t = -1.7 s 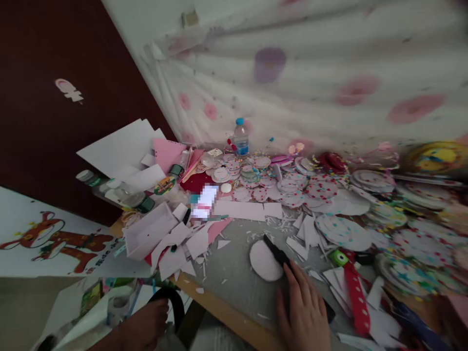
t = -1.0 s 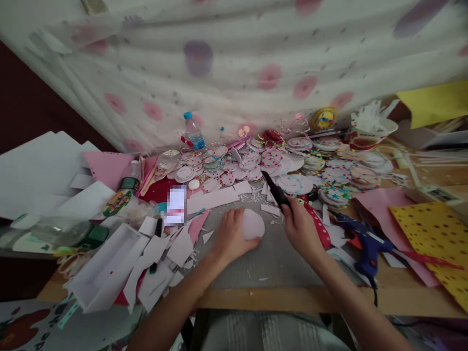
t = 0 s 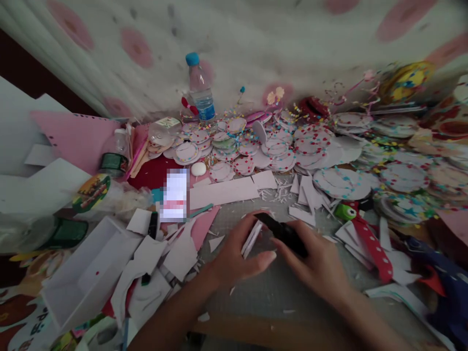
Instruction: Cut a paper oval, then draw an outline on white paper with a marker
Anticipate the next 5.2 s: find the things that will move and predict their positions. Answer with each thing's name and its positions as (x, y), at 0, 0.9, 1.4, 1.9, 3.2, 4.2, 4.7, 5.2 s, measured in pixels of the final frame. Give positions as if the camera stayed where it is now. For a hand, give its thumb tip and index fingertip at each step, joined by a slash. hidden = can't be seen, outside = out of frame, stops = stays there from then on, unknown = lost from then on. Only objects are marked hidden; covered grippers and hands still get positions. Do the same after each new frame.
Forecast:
white paper oval: (252, 238) (254, 231) (253, 230) (253, 228) (256, 234) (257, 232) (258, 239) (259, 238)
black utility knife: (284, 234) (272, 246) (271, 251) (273, 247) (276, 252) stops
left hand: (272, 255)/(269, 215) (266, 247)/(266, 213) (271, 256)/(263, 209) (265, 244)/(263, 208) (268, 257)/(270, 214) (269, 265)/(271, 213) (267, 263)/(274, 220) (265, 260)/(274, 222)
right hand: (276, 241)/(281, 233) (272, 254)/(269, 228) (273, 262)/(267, 238) (275, 256)/(268, 232) (277, 263)/(270, 235) (277, 266)/(270, 238) (276, 270)/(268, 239) (275, 264)/(271, 237)

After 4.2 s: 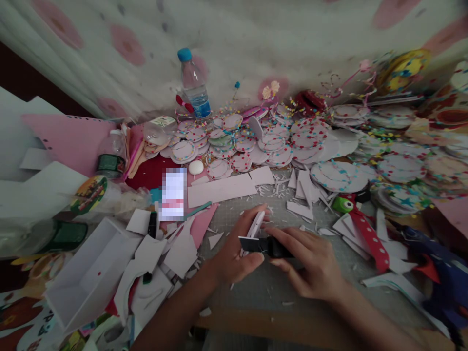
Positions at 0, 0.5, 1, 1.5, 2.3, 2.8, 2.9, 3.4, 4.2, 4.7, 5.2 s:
black utility knife: (272, 247) (273, 251) (273, 248) (288, 231) (288, 228) (287, 229) (287, 229) (287, 231) (271, 246) stops
left hand: (265, 259)/(267, 209) (264, 258)/(270, 215) (262, 254)/(270, 217) (264, 252)/(267, 210) (277, 257)/(254, 203) (247, 253)/(262, 210) (249, 250)/(262, 211) (263, 242)/(263, 212) (267, 253)/(274, 218) (268, 253)/(274, 218) (270, 256)/(274, 217)
right hand: (275, 260)/(267, 233) (273, 264)/(265, 234) (272, 259)/(268, 232) (282, 239)/(280, 220) (283, 237)/(281, 219) (281, 238)/(279, 221) (281, 238)/(279, 220) (281, 239)/(278, 222) (271, 256)/(264, 234) (270, 257)/(264, 236) (272, 253)/(266, 233)

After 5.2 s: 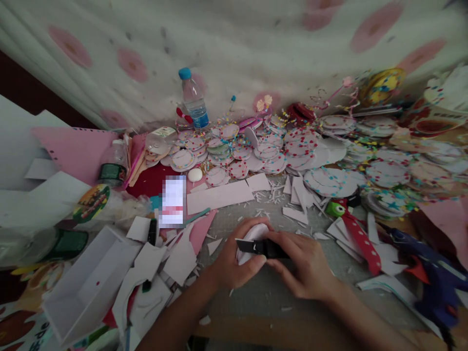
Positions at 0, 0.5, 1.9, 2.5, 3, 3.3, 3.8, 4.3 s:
black utility knife: (269, 249) (269, 250) (269, 249) (271, 247) (290, 238) (271, 248) stops
left hand: (266, 260)/(270, 222) (267, 258)/(270, 221) (266, 256)/(267, 223) (265, 251)/(266, 221) (265, 253)/(261, 217) (265, 251)/(264, 214) (266, 251)/(269, 221) (265, 249)/(270, 221)
right hand: (269, 258)/(263, 238) (269, 260)/(263, 239) (270, 260)/(265, 240) (268, 255)/(265, 236) (280, 244)/(282, 228) (269, 255)/(266, 236) stops

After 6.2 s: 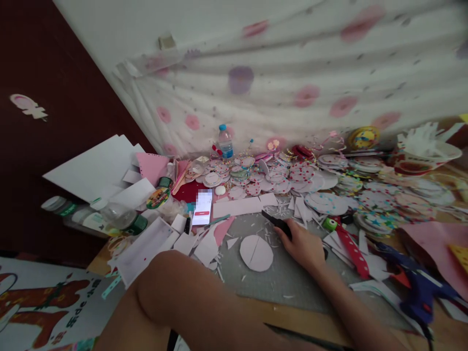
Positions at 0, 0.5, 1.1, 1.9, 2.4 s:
white paper oval: (256, 253) (256, 253) (256, 253) (260, 250) (260, 240)
black utility knife: (284, 227) (284, 228) (298, 228) (353, 255) (339, 246)
right hand: (277, 228)/(284, 226) (277, 229)/(284, 226) (293, 229)/(300, 223) (331, 256)/(334, 252) (325, 250)/(324, 247)

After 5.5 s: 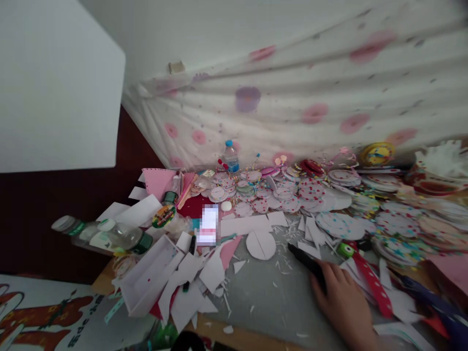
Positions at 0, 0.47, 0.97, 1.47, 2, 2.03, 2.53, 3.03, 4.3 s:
black utility knife: (311, 264) (285, 263) (317, 282) (325, 261) (325, 261) (325, 261) (325, 261) (320, 268) (305, 240)
large white paper sheet: hidden hidden (216, 329) (251, 350) outside outside (307, 345) outside (325, 339)
blue hot glue gun: (454, 329) (454, 329) (454, 329) (454, 329) (455, 323) (456, 323) outside outside outside
right hand: (315, 271)/(315, 262) (279, 249)/(276, 251) (316, 277)/(314, 264) (426, 271)/(399, 260) outside/(425, 343) outside/(429, 345) outside (332, 270)/(328, 263) (316, 320)/(298, 287)

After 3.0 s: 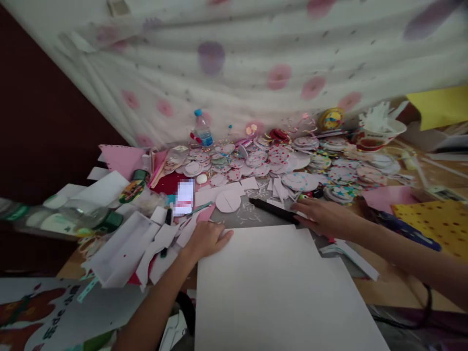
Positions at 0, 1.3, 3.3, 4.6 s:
black utility knife: (276, 211) (265, 192) stops
large white paper sheet: (278, 297) (272, 261) stops
black marker: hidden (161, 207) hidden (284, 231)
black marker cap: hidden (160, 191) (229, 261) (263, 253)
left hand: (231, 231)/(221, 236) (165, 198)/(161, 195) (240, 264)/(238, 274) (262, 250)/(256, 273)
right hand: (290, 216)/(287, 213) (277, 256)/(262, 235) unknown

